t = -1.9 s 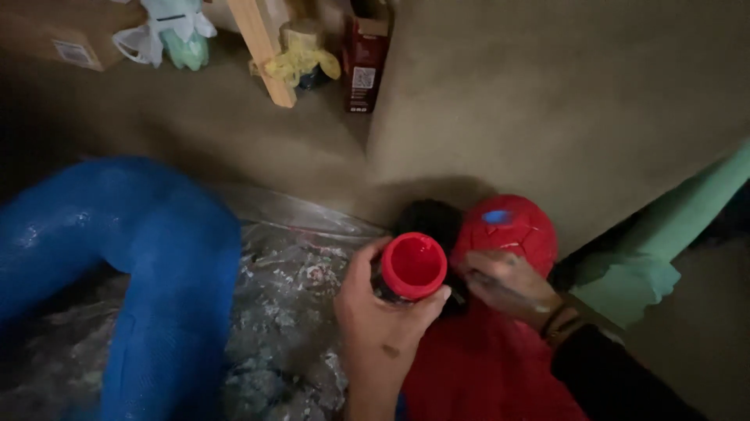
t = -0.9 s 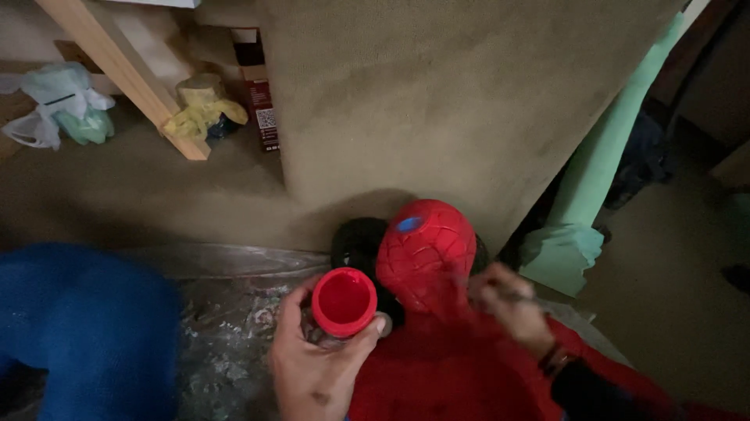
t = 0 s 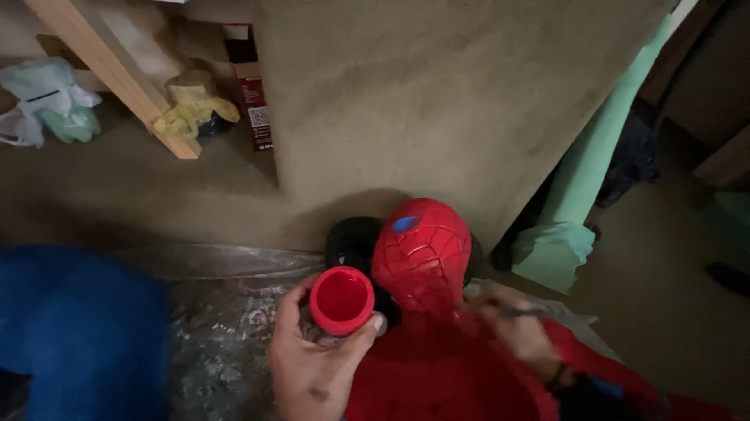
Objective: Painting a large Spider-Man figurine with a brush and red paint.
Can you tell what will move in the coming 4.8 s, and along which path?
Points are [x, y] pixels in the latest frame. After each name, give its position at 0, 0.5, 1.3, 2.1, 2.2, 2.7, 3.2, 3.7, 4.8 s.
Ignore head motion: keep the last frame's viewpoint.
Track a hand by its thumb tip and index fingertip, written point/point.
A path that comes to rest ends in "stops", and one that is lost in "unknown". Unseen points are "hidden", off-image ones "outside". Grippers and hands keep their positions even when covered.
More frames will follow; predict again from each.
long thin paintbrush: [511, 312] [489, 342] [549, 337] [468, 371] [447, 324] [467, 294] [488, 294] [512, 296] [532, 309]
right hand: [478, 319]/[473, 314] [448, 348]/[445, 334] [504, 328]/[494, 304] [450, 336]/[431, 324] [450, 342]/[430, 329] [459, 331]/[443, 318] [481, 325]/[469, 317] [482, 321]/[467, 312] [491, 330]/[482, 323]

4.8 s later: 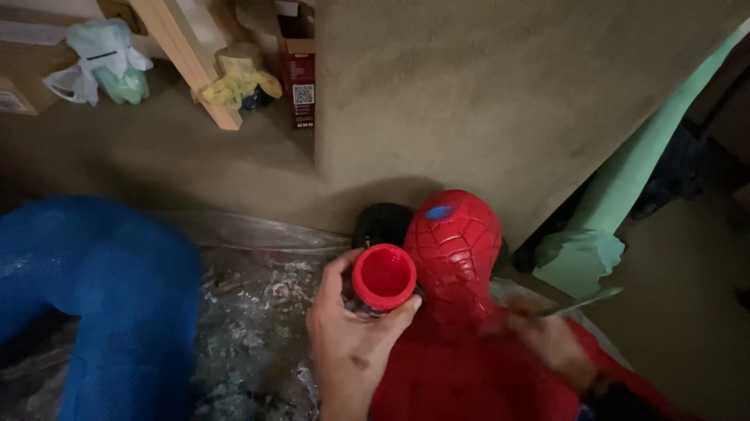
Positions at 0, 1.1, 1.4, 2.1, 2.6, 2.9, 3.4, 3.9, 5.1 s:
open jar of red paint: [383, 281] [471, 330] [453, 307] [417, 291] [400, 285] stops
long thin paintbrush: [553, 310] [661, 284] [616, 281] [563, 290] [574, 291] [570, 292] [562, 286] [569, 289] [571, 279]
left hand: [415, 300]/[367, 255] [493, 363]/[459, 287] [481, 336]/[442, 275] [449, 310]/[404, 259] [430, 307]/[386, 258] [428, 306]/[385, 258] [429, 307]/[384, 258] [428, 307]/[384, 259] [429, 300]/[381, 251]
right hand: [509, 327]/[500, 320] [574, 309]/[561, 300] [561, 293]/[559, 301] [527, 302]/[531, 302] [522, 293]/[529, 296] [526, 284]/[528, 293] [521, 274]/[520, 285] [528, 272]/[530, 268] [534, 251]/[530, 256]

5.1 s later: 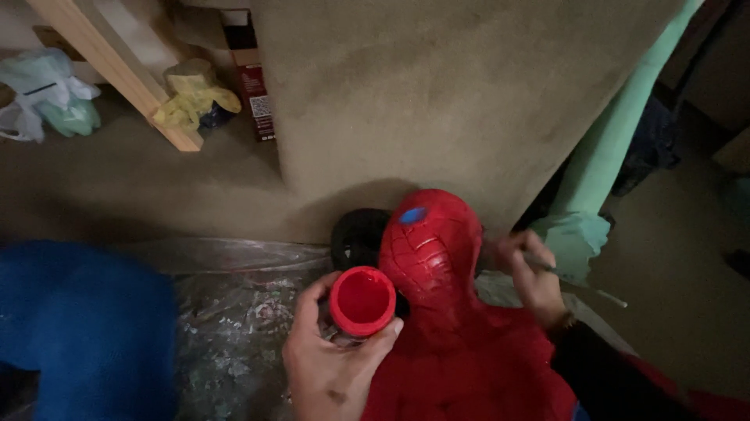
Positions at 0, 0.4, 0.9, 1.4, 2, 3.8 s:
long thin paintbrush: [553, 272] [544, 255] [535, 262] [518, 280] [499, 293] [675, 344]
right hand: [514, 246]/[510, 252] [494, 254]/[492, 257] [499, 260]/[503, 266] [491, 270]/[495, 276] [478, 275]/[480, 276] [635, 341]/[632, 334]

